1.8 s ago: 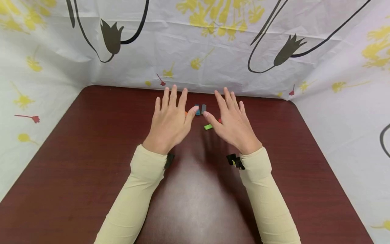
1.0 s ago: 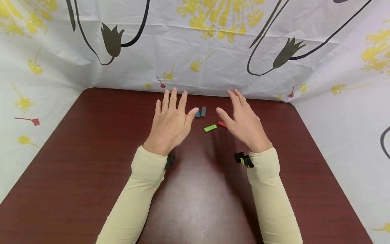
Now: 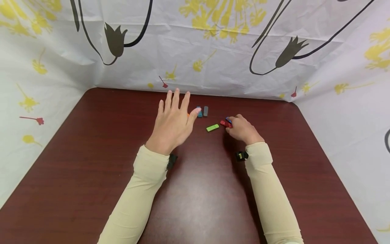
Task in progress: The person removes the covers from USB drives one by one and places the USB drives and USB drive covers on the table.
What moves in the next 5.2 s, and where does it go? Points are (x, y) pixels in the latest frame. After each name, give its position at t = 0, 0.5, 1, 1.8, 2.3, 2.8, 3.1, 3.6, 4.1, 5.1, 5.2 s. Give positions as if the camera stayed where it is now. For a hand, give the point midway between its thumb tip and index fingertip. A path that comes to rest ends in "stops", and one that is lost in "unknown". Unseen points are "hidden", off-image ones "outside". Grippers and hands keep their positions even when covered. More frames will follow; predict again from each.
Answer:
red USB drive: (227, 125) (227, 129) (225, 133) (220, 116) (214, 118) (215, 118) (216, 119) (217, 119) stops
red USB cover: (222, 122) (222, 127) (221, 130) (213, 113) (205, 117) (205, 117) (206, 118) stops
right hand: (231, 123) (230, 129) (231, 135) (226, 118) (219, 120) (217, 120) (216, 121) (217, 122) (218, 123) (219, 124) (223, 123)

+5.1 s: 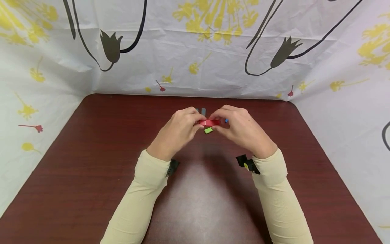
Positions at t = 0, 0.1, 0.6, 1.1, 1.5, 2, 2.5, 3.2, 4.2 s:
red USB drive: (212, 123) (213, 123) (236, 122) (231, 144) (231, 155) (232, 167) (232, 163) stops
red USB cover: (203, 123) (201, 123) (187, 115) (188, 116) (189, 116) (189, 116) (199, 121) (220, 137) (226, 160)
left hand: (208, 124) (205, 122) (194, 115) (195, 117) (196, 118) (196, 118) (206, 123) (225, 140) (227, 160)
right hand: (215, 125) (219, 124) (241, 125) (239, 149) (238, 163) (236, 167) (231, 151) (231, 111) (238, 109)

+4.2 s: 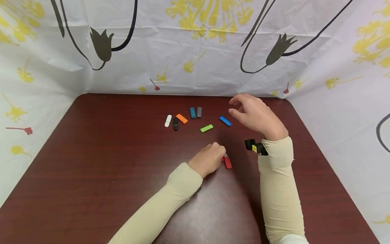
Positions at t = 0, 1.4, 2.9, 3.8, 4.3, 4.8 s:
blue USB drive: (227, 122) (226, 122) (216, 111) (200, 120) (202, 118) (203, 118)
blue USB cover: (222, 118) (221, 119) (208, 107) (191, 120) (192, 118) (194, 119)
left hand: (223, 160) (197, 116) (185, 109) (198, 122) stops
right hand: (233, 107) (229, 115) (218, 111) (201, 121) stops

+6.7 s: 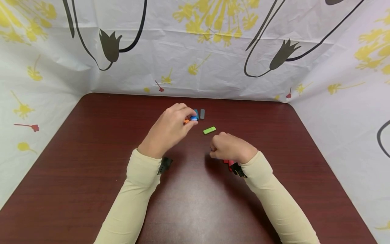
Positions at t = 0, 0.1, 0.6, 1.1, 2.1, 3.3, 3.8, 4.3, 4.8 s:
blue USB drive: (218, 157) (217, 160) (214, 166) (213, 167) (212, 164) stops
blue USB cover: (194, 118) (194, 118) (194, 119) (195, 120) (198, 125) hidden hidden (208, 160) (208, 160)
left hand: (200, 121) (200, 122) (200, 122) (201, 123) (204, 129) (212, 157) (213, 158) (211, 155) (199, 140)
right hand: (220, 153) (220, 154) (216, 163) (216, 166) (216, 127) (217, 114) (216, 116) (211, 125) (209, 133)

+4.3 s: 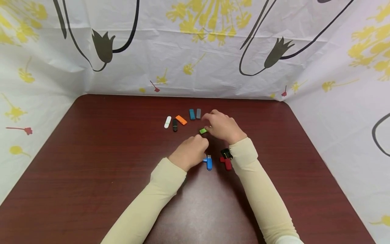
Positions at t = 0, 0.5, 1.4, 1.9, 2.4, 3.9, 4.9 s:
lime green USB drive: (205, 130) (203, 133) (197, 122) (194, 124) (199, 119) (200, 120) hidden
lime green USB cover: (201, 131) (201, 134) (195, 131) (190, 128) (189, 120) (190, 120) (179, 115)
left hand: (208, 154) (195, 140) (192, 131) (196, 131) (196, 123) (196, 123) (186, 118)
right hand: (207, 124) (206, 133) (201, 125) (200, 123) (206, 120) (203, 122) (202, 143)

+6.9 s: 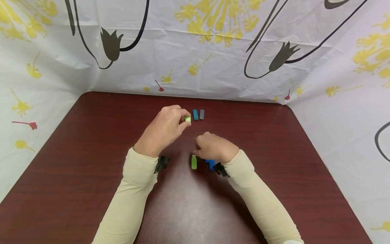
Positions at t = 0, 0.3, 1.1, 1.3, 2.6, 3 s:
lime green USB cover: (188, 119) (188, 124) (190, 156) stops
left hand: (194, 123) (193, 128) (191, 155) (192, 157) (182, 129) (178, 113)
right hand: (201, 153) (207, 142) (220, 132) (220, 133) (222, 124) (210, 121)

